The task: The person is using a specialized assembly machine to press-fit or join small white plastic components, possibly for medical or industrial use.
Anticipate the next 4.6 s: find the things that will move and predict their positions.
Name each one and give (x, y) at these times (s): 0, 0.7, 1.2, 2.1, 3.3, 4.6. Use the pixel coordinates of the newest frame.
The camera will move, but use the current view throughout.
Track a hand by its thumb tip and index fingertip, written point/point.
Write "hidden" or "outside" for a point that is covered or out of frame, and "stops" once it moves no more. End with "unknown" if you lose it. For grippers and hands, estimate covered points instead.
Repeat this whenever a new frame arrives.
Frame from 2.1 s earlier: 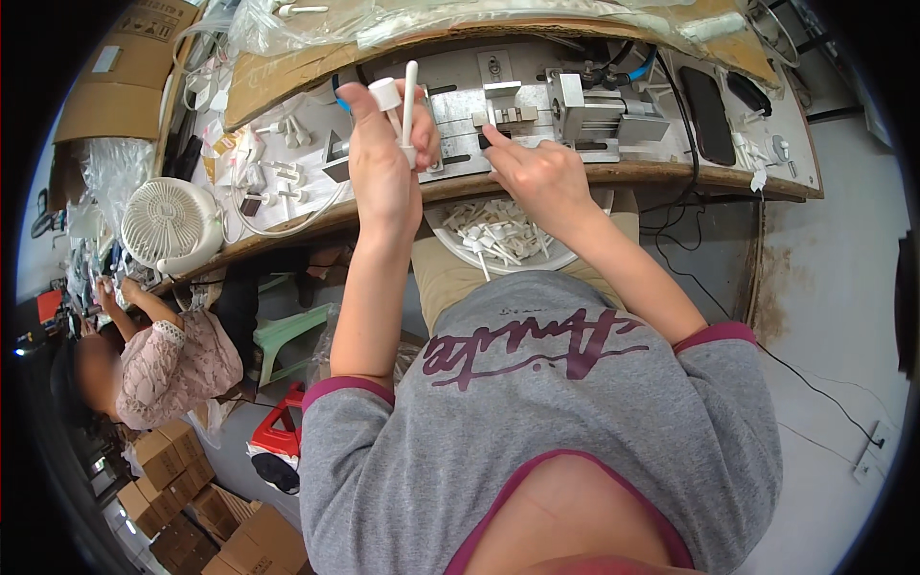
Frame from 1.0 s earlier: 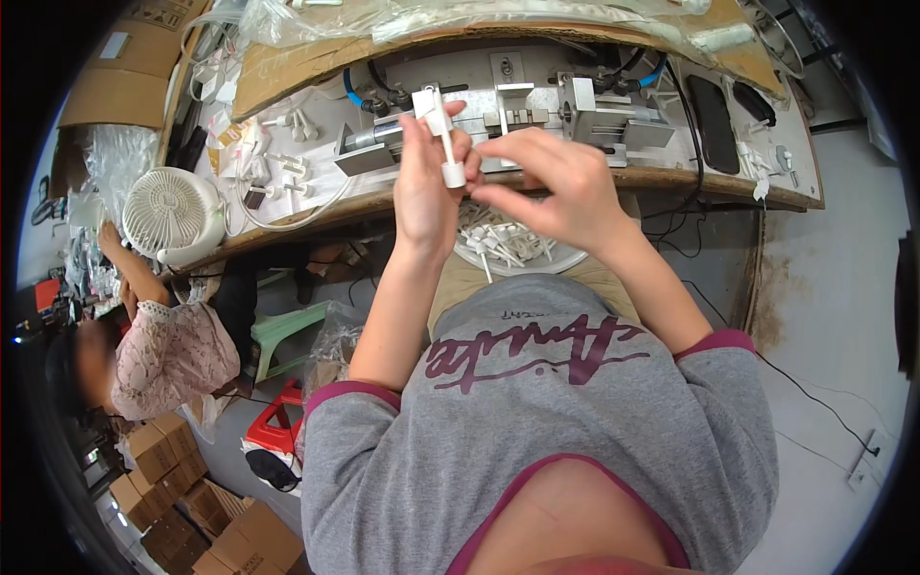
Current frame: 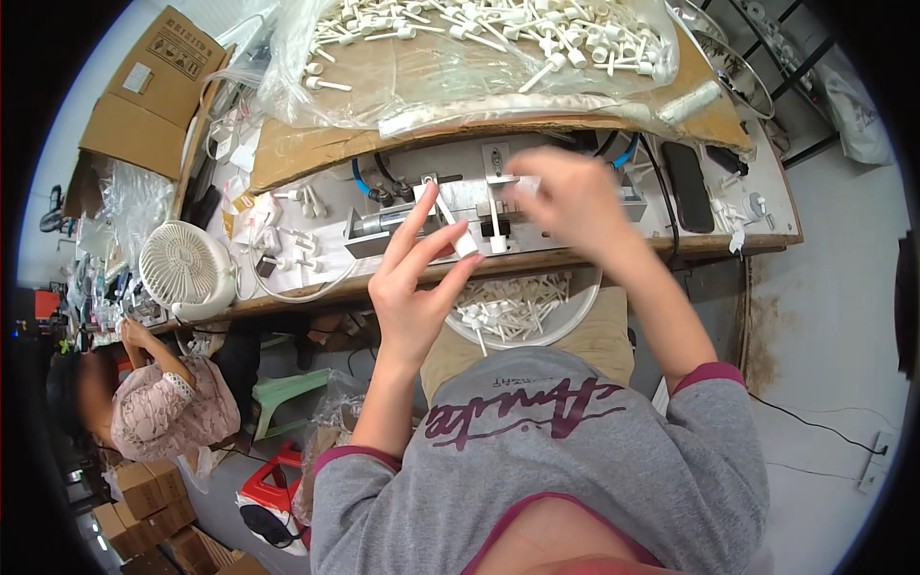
white plastic capped stem: (454, 226) (490, 218) (490, 221) (480, 214) hidden hidden
white plastic capped stem: hidden hidden hidden hidden (494, 180) (497, 228)
white plastic capped stem: hidden hidden hidden hidden (533, 218) (525, 251)
white plastic capped stem: hidden hidden hidden hidden (504, 188) (535, 246)
left hand: (467, 256)/(459, 219) (497, 255)/(500, 237) (496, 256)/(497, 238) (493, 244)/(487, 215) (503, 227)/(491, 186) (503, 264)/(498, 230)
right hand: (515, 196)/(513, 172) (519, 51)/(497, 24) (519, 36)/(505, 23) (551, 58)/(510, 30) (520, 216)/(500, 199) (538, 265)/(521, 247)

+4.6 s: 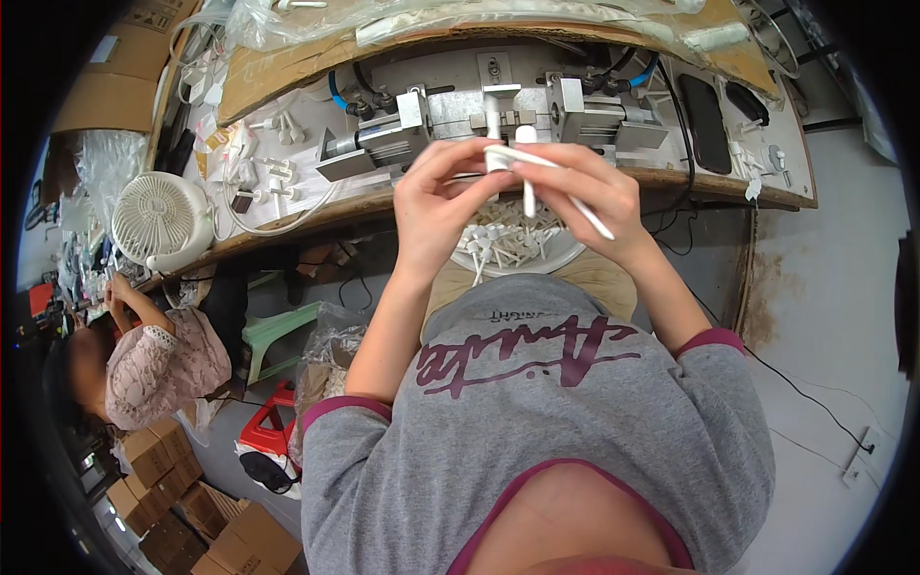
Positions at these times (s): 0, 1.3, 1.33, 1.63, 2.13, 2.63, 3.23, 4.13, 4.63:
white plastic capped stem: (528, 167) (520, 193) (517, 192) (472, 163) (475, 131) (480, 118) (478, 119) hidden hidden
white plastic capped stem: (539, 161) (550, 167) (550, 165) (568, 144) (582, 135) (584, 129) (508, 129) (489, 154) (553, 236)
left hand: (502, 181)/(496, 144) (528, 206)/(534, 177) (530, 204)/(534, 177) (498, 177)/(481, 144) (475, 155)/(475, 139) (491, 173)/(492, 145) (490, 177)/(491, 151) (517, 247)/(517, 244) (498, 262)/(500, 241)
right hand: (542, 184)/(523, 160) (538, 168)/(501, 154) (536, 171)/(501, 156) (560, 146)/(533, 110) (564, 152)/(564, 126) (580, 152)/(567, 114) (517, 154)/(514, 130) (505, 163)/(510, 154) (553, 247)/(552, 229)

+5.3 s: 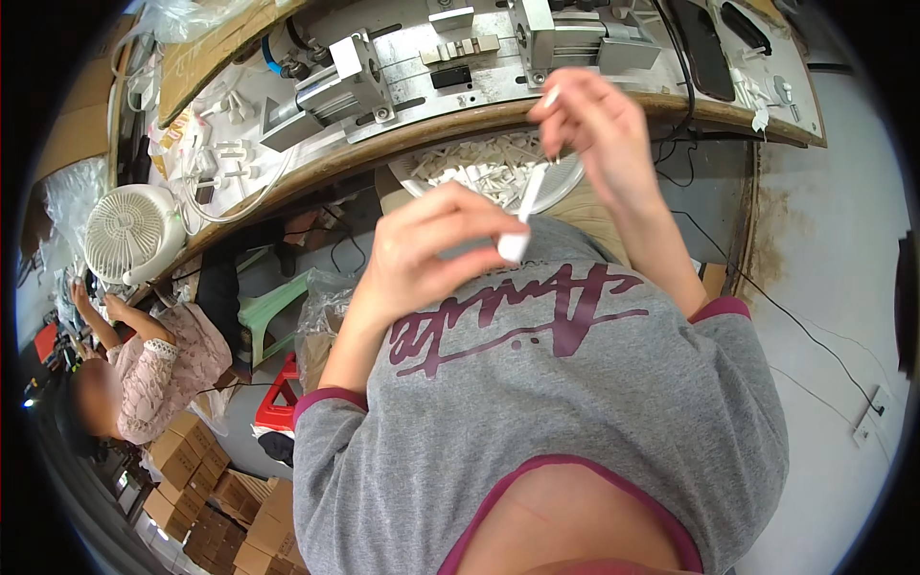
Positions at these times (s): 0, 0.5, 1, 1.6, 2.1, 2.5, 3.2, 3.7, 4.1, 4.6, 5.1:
white plastic capped stem: (552, 98) (532, 110) (534, 116) hidden hidden hidden hidden hidden hidden hidden hidden
white plastic capped stem: (523, 218) (513, 183) (523, 187) (522, 172) (441, 103) (477, 96) (453, 70) (447, 59) (445, 64) hidden hidden
left hand: (499, 247)/(517, 217) (501, 228)/(508, 193) (510, 228)/(515, 192) (507, 220)/(511, 187) (445, 151)/(440, 121) (474, 147)/(475, 119) (462, 119)/(460, 96) (460, 115)/(459, 88) (461, 117)/(458, 92) (490, 189)/(457, 100) (478, 179)/(457, 104)
right hand: (569, 79)/(540, 81) (550, 94)/(511, 103) (552, 102)/(510, 108) (546, 113)/(509, 131) (517, 572)/(434, 574) outside (718, 432)/(698, 365) outside (825, 432)/(803, 540) unknown

